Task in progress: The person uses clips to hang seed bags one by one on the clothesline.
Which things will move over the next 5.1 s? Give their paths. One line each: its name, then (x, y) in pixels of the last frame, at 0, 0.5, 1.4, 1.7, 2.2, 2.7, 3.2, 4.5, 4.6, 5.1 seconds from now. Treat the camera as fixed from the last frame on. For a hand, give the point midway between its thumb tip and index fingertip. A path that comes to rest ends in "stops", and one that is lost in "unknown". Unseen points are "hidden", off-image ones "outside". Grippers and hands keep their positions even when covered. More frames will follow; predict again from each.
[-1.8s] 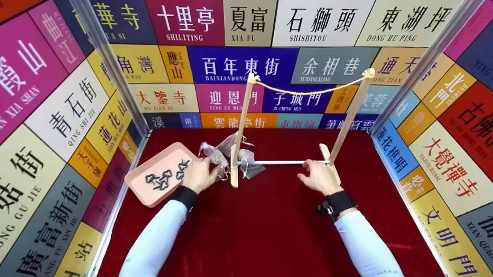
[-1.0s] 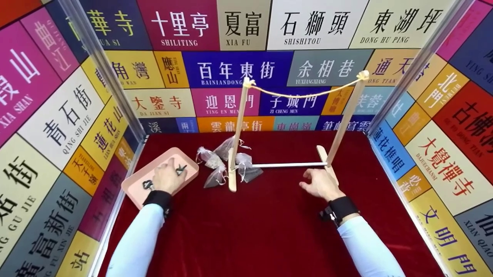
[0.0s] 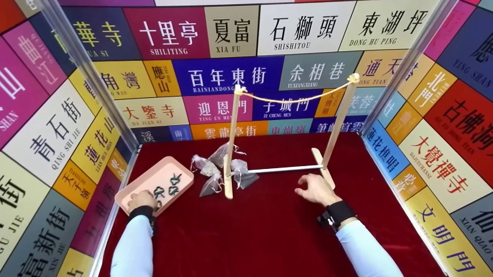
dark green clip: hidden hidden (171, 168) (192, 165) (229, 171) (254, 177) (257, 174) (269, 170) (268, 168) (266, 148)
mesh seed bag: (210, 186) (210, 186) (210, 186) (210, 186) (210, 186) (210, 186) (210, 186) (215, 183) (217, 181) (236, 159)
left hand: (157, 196) (155, 193) (181, 162) (203, 158) (240, 165) (257, 166) (248, 165) (219, 167) (223, 164) (240, 145)
right hand: (302, 184) (302, 186) (292, 182) (284, 180) (271, 177) (262, 178) (268, 174) (284, 171) (284, 169) (283, 149)

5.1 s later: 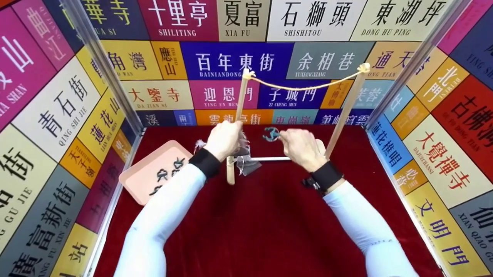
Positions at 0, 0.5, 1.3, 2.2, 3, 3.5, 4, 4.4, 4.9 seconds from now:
dark green clip: (271, 135) (271, 99) (267, 89) (261, 95) (268, 102) stops
mesh seed bag: (241, 144) (252, 121) (255, 109) (255, 113) (265, 117) stops
left hand: (245, 131) (255, 99) (261, 82) (259, 87) (235, 107) (198, 129) (165, 163) (163, 181) (166, 180)
right hand: (288, 137) (290, 103) (281, 87) (270, 94) (284, 117) (297, 130) (303, 138) (303, 142) (304, 145)

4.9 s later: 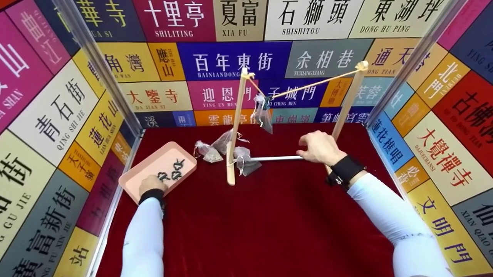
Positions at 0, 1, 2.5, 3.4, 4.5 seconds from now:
dark green clip: hidden (202, 147) (278, 150) (283, 154) (291, 139)
mesh seed bag: (243, 155) (243, 155) (243, 155) (247, 162) (256, 164)
left hand: (166, 182) (215, 146) (251, 149) (250, 154) (264, 148)
right hand: (303, 145) (294, 153) (294, 155) (298, 159) (306, 145)

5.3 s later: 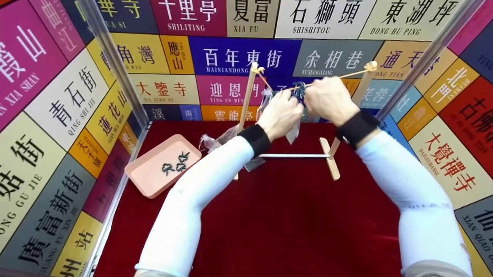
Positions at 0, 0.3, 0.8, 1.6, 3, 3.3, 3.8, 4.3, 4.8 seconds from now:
dark green clip: (299, 91) (298, 95) (291, 97) (291, 103) (286, 103) stops
dark green clip: (167, 168) (167, 168) (167, 168) (167, 168) hidden hidden hidden (192, 152) (232, 149)
mesh seed bag: (293, 131) (284, 116) (283, 116) (285, 121) (285, 116) stops
left hand: (298, 106) (289, 92) (287, 90) (290, 96) (180, 163) (177, 168) (177, 165) (199, 147) (236, 140)
right hand: (317, 95) (316, 96) (307, 98) (303, 113) (312, 142) (308, 147) (306, 155) (300, 161) (288, 163)

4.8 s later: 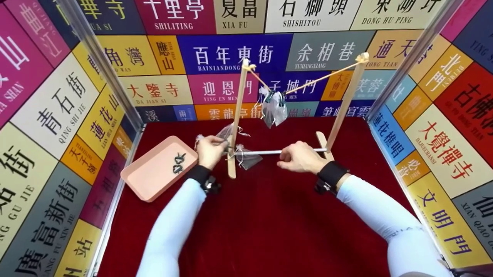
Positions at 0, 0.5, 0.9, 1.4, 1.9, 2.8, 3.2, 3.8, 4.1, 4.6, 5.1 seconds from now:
dark green clip: (227, 148) (259, 151) (262, 149) (272, 155) (275, 158) (281, 160) (296, 140) (304, 90) (312, 84) (306, 84) (299, 93)
mesh bag of dark seeds: (251, 161) (251, 161) (251, 161) (251, 161) (251, 161) (254, 160) (268, 160) (304, 132) (308, 113) (296, 107) (294, 111)
left hand: (231, 139) (261, 141) (263, 143) (251, 148) (250, 151) (253, 154) (273, 143) (311, 112) (312, 96) (297, 83) (297, 88)
right hand: (284, 159) (270, 152) (273, 151) (284, 154) (287, 157) (293, 159) (314, 139) (325, 86) (328, 76) (320, 80) (309, 92)

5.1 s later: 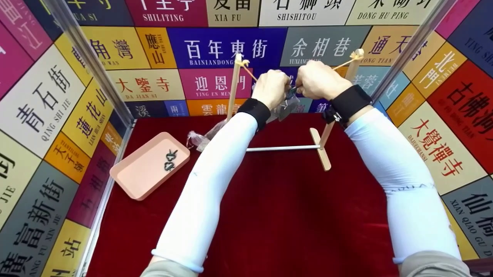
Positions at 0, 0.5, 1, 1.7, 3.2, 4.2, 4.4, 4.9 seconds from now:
dark green clip: (169, 165) (169, 165) hidden hidden hidden (216, 149) (237, 156) (260, 156)
left hand: (291, 84) (293, 89) (264, 100) (188, 127) (164, 168) (225, 141) (244, 143) (266, 147)
right hand: (304, 89) (302, 94) (306, 114) (301, 128) (300, 147) (281, 151) (272, 153) (271, 156)

